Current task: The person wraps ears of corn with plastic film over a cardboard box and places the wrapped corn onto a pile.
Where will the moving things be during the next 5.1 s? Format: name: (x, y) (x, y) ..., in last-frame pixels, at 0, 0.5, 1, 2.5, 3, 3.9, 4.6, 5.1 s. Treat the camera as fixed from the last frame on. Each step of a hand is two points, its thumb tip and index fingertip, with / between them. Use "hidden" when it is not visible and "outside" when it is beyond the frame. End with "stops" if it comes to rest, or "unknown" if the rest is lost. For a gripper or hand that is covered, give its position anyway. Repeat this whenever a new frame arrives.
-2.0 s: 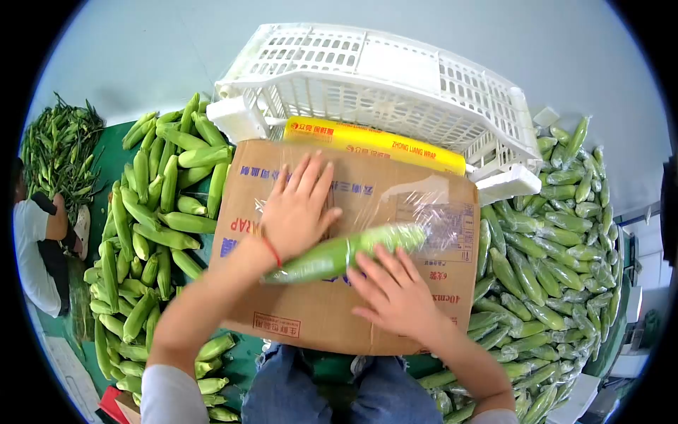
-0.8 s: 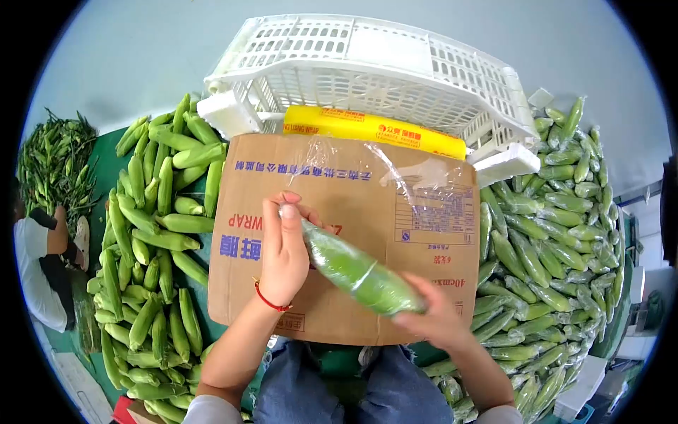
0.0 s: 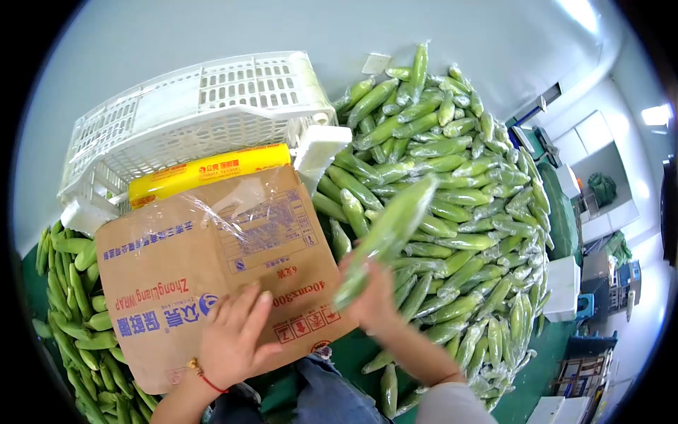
yellow roll of plastic film: (210, 173) (210, 173) (186, 171) (166, 186) (181, 176) (212, 168) stops
green ear of corn: hidden hidden (115, 353) (203, 299) (238, 324) (269, 341) (282, 337) (401, 232)
left hand: (280, 346)/(263, 293) (145, 265)/(132, 239) (162, 398)/(161, 396) (113, 310)/(116, 307) (206, 326)/(178, 282) (199, 309)/(181, 269) (207, 343)/(234, 359) (277, 335)/(281, 292)
right hand: (368, 253)/(351, 251) (268, 258)/(259, 234) (322, 318)/(322, 320) (218, 289)/(222, 269) (222, 331)/(224, 303) (251, 317)/(230, 347) (301, 311)/(276, 293) (396, 242)/(379, 243)

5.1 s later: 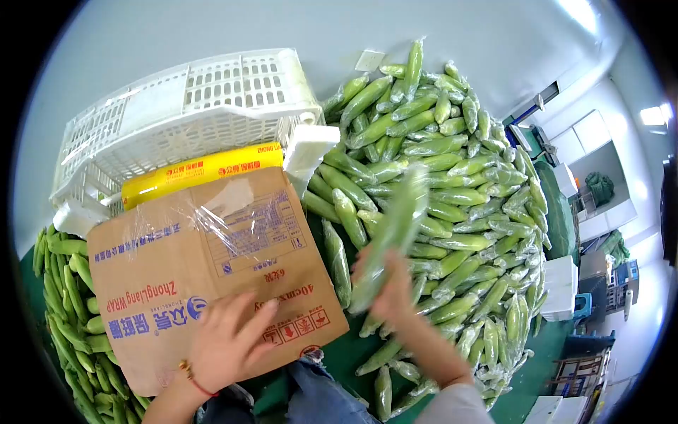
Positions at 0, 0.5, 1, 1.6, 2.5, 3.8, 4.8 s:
yellow roll of plastic film: (203, 172) (203, 172) (182, 172) stops
green ear of corn: (118, 362) (118, 362) (118, 362) (121, 372) (187, 318) (188, 342) (195, 338)
left hand: (262, 343)/(264, 301) (136, 284)/(115, 256) (141, 377)/(138, 375) (122, 376)/(129, 373) (191, 354)/(160, 312) (169, 264)/(159, 218) (130, 324)/(132, 311)
right hand: (385, 247)/(368, 248) (260, 257)/(254, 244) (324, 296)/(324, 297) (317, 320)/(317, 321) (217, 312)/(216, 282) (221, 348)/(205, 316) (277, 359)/(266, 310)

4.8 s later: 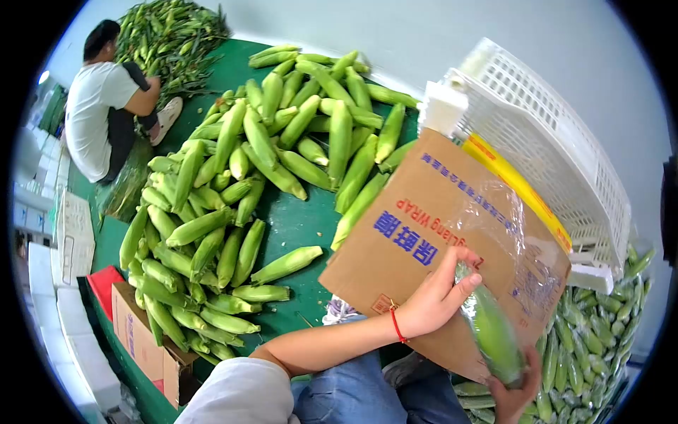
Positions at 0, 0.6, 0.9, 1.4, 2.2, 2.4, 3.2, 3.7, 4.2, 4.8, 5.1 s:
green ear of corn: (490, 326) (574, 388) hidden hidden hidden hidden hidden hidden hidden hidden hidden
green ear of corn: (287, 264) (287, 264) (294, 236) (271, 265) (271, 265) (271, 265) hidden hidden hidden hidden hidden
green ear of corn: (262, 294) (262, 294) (300, 285) (281, 290) (252, 318) (201, 303) hidden hidden hidden hidden hidden
green ear of corn: hidden hidden hidden hidden hidden hidden (211, 132) (224, 148) (237, 164) hidden hidden
green ear of corn: hidden hidden hidden hidden (172, 115) (172, 115) (211, 108) (222, 125) (238, 123) hidden hidden
bunch of green corn ears: hidden hidden hidden hidden (204, 146) (204, 146) (217, 140) (234, 158) (253, 200) hidden hidden
left hand: (476, 274)/(473, 260) (444, 326)/(449, 319) (283, 285)/(275, 270) (271, 293)/(282, 275) (271, 324)/(271, 296) (187, 203)/(191, 193) (212, 117)/(208, 123) (223, 130)/(222, 138) (236, 135)/(239, 142) (260, 230)/(265, 205) (263, 328)/(273, 320)
right hand: (491, 378)/(528, 349) (579, 389)/(568, 366) (586, 375)/(583, 374) (586, 394)/(585, 388) (503, 338)/(506, 314) (306, 212)/(287, 168) (207, 139)/(211, 129) (223, 154)/(230, 147) (245, 202)/(254, 197) (260, 322)/(263, 309) outside

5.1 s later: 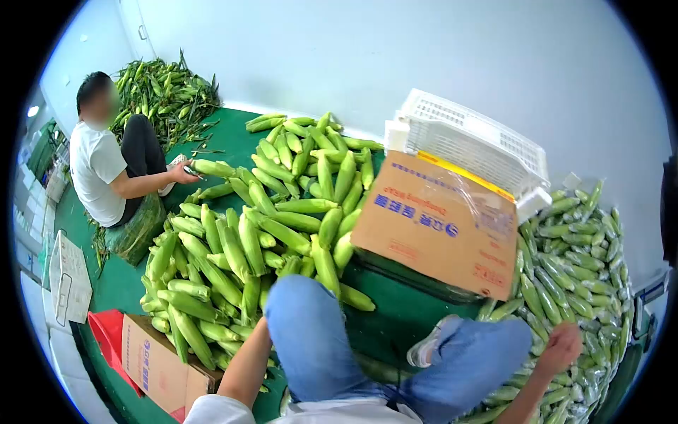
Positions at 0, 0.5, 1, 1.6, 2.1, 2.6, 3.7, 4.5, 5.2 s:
green ear of corn: hidden hidden hidden hidden hidden hidden (322, 256) (438, 244) (443, 232)
left hand: (306, 292)/(311, 289) (304, 337)/(306, 331) (339, 331)/(341, 324) (395, 303)/(397, 298) (390, 299)/(391, 298) (387, 254)/(385, 252) (331, 269)/(323, 260) (406, 261)/(416, 228) (412, 256)/(412, 244)
right hand: (554, 325)/(547, 334) (447, 381)/(440, 382) (454, 383)/(448, 382) (462, 357)/(456, 357) (460, 356)/(455, 355) (492, 320)/(489, 318) (495, 290)/(494, 291) (492, 287)/(491, 287) (468, 234)/(473, 231)

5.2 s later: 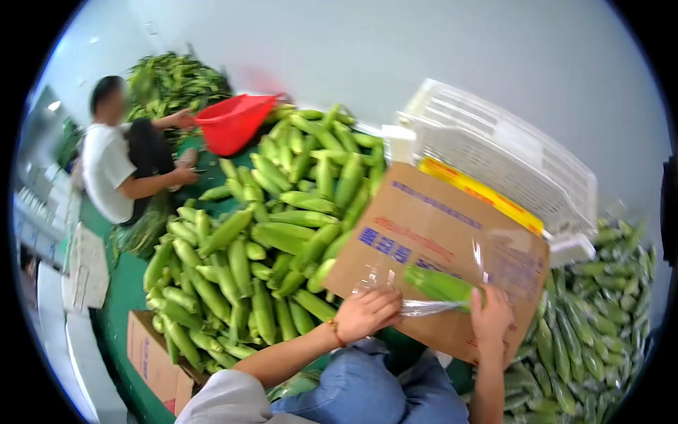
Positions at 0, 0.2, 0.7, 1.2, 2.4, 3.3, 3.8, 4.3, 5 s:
green ear of corn: (443, 286) (437, 290) (446, 317) (450, 295) (474, 351) (473, 320) (546, 337) hidden hidden
left hand: (393, 316)/(395, 303) (401, 267)/(402, 263) (439, 304)/(431, 284) (453, 283)/(448, 263) (483, 295)/(497, 274) (418, 274)/(430, 285) (485, 363)/(515, 326) (395, 320)/(415, 292) (401, 210)/(403, 206)
right hand: (475, 294)/(484, 289) (472, 296)/(480, 289) (466, 306)/(473, 308) (453, 314)/(470, 286) (474, 347)/(473, 339) (506, 336)/(524, 314) (534, 345)/(532, 329) unknown

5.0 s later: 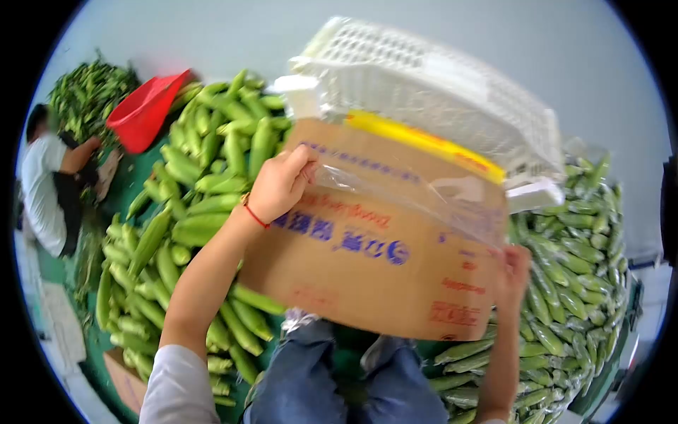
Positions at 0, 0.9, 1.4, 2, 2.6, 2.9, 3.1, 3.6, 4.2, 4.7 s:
green ear of corn: hidden (218, 219) (400, 285) (399, 282) (383, 223) (377, 361) (435, 338) (427, 298) (519, 334) hidden
left hand: (308, 178)/(309, 173) (226, 272)/(209, 241) (365, 307)/(377, 263) (389, 276)/(381, 264) (387, 188)/(402, 159) (412, 202)/(419, 165) (424, 288)/(456, 269) (382, 263)/(381, 251) (455, 355)/(494, 329) (337, 208)/(339, 169)
right hand: (492, 257)/(492, 256) (441, 332)/(441, 331) (423, 301)/(438, 283) (412, 268)/(427, 264) (385, 252)/(395, 216) (398, 372)/(402, 339) (449, 308)/(408, 321) (479, 302)/(470, 291) (513, 337)/(502, 330) (478, 277)/(490, 256)

